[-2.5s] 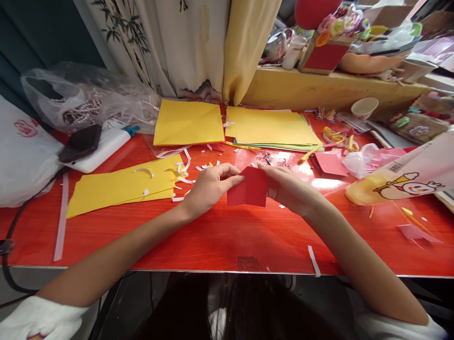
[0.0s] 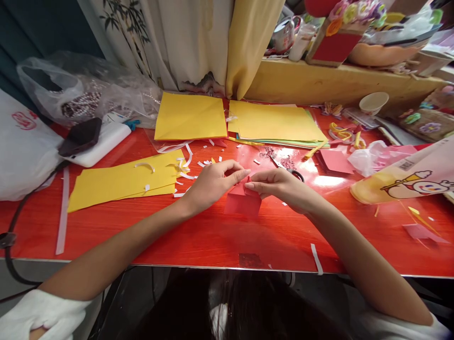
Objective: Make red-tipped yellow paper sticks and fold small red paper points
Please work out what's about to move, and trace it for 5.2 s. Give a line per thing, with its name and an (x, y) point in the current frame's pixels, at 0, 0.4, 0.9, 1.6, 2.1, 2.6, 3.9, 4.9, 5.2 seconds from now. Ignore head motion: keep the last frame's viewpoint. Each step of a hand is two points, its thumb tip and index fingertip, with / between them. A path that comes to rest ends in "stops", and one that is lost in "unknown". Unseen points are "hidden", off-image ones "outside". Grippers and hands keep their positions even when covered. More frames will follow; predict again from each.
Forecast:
small folded red paper: (243, 201) (245, 194) (246, 194) (245, 202) (243, 201) (243, 199) (231, 194) stops
left hand: (251, 172)/(246, 180) (249, 173)/(245, 181) (248, 174)/(245, 184) (250, 173)/(246, 184) (247, 176)/(246, 183) (250, 176)/(245, 184) (243, 172)/(235, 180) (245, 174)/(234, 183) (243, 173)/(226, 183)
right hand: (247, 185)/(251, 194) (249, 184)/(262, 194) (247, 185)/(268, 192) (244, 193)/(269, 194) (247, 185)/(252, 196) (246, 184)/(250, 194) (236, 184)/(247, 193) (237, 188)/(247, 198) (237, 193)/(249, 200)

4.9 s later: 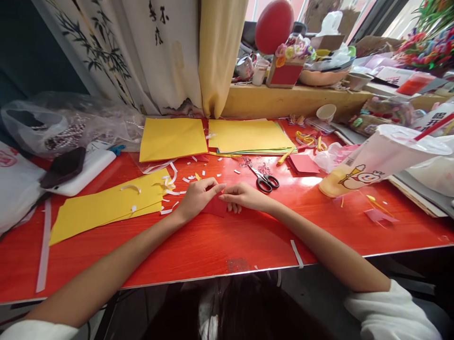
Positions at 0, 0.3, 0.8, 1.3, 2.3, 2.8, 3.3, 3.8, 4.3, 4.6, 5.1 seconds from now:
small folded red paper: (216, 206) (214, 207) (223, 193) (224, 174) (223, 175) (224, 176) (221, 174) (221, 175) (220, 174) (217, 185) (217, 184)
left hand: (224, 185)/(216, 195) (222, 184)/(209, 195) (217, 177)/(217, 181) (224, 183)/(220, 182) (221, 180)/(217, 186) (220, 179)/(216, 186) (223, 181)/(219, 186) (223, 182)/(217, 188) (218, 177)/(217, 182) (215, 176)/(211, 170) (217, 178)/(212, 177)
right hand: (219, 198)/(230, 207) (219, 203)/(231, 208) (230, 176)/(224, 180) (226, 181)/(225, 182) (225, 181)/(229, 189) (221, 188)/(223, 190) (227, 178)/(228, 189) (225, 180)/(229, 189) (224, 184)/(227, 190) (222, 187)/(223, 191) (225, 183)/(224, 180)

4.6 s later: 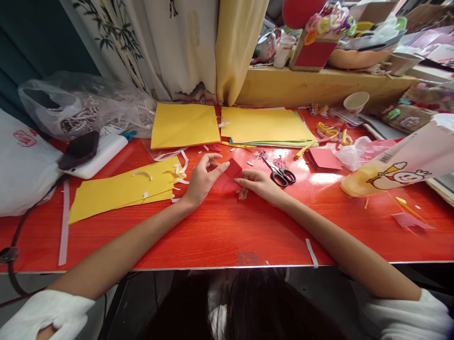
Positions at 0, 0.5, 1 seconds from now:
left hand: (228, 166)/(223, 160) (230, 168)/(225, 166) (233, 172)/(238, 164)
right hand: (235, 178)/(235, 182) (239, 174)/(237, 171) (241, 172)/(240, 169)

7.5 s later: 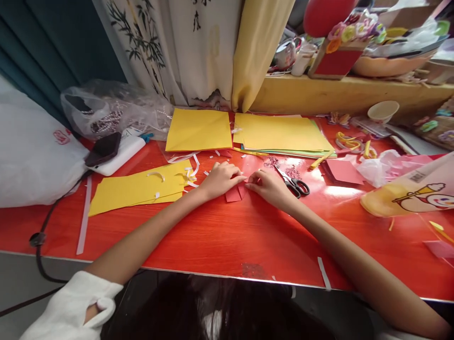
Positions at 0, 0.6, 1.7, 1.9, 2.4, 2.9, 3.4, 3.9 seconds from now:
small folded red paper: (235, 192) (243, 183) (245, 180) (245, 180) (249, 180) (253, 184) (251, 181) (244, 182)
left hand: (248, 175)/(242, 178) (248, 171)/(248, 168) (251, 173)/(249, 171) (251, 171)/(249, 170) (252, 173)/(250, 168) (254, 178)/(251, 169) (250, 177)/(254, 170) (249, 173)/(256, 170)
right hand: (247, 183)/(251, 184) (250, 174)/(252, 178) (258, 169)/(254, 168) (257, 169)/(255, 173) (257, 171)/(253, 170) (257, 171)/(252, 172) (258, 172)/(256, 172) (258, 173)/(258, 170)

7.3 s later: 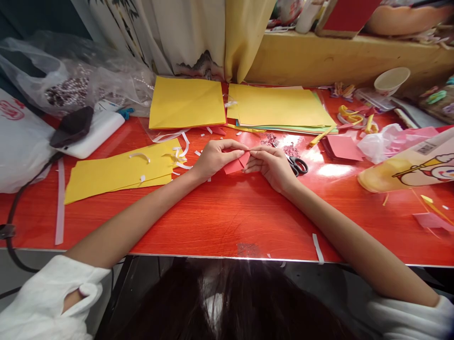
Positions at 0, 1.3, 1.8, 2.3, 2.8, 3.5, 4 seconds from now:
small folded red paper: (237, 163) (238, 164) (245, 165) stops
left hand: (244, 152)/(249, 150) (242, 150)/(249, 149) (247, 154)/(249, 151) (247, 151)/(246, 156) (248, 154)/(244, 160) stops

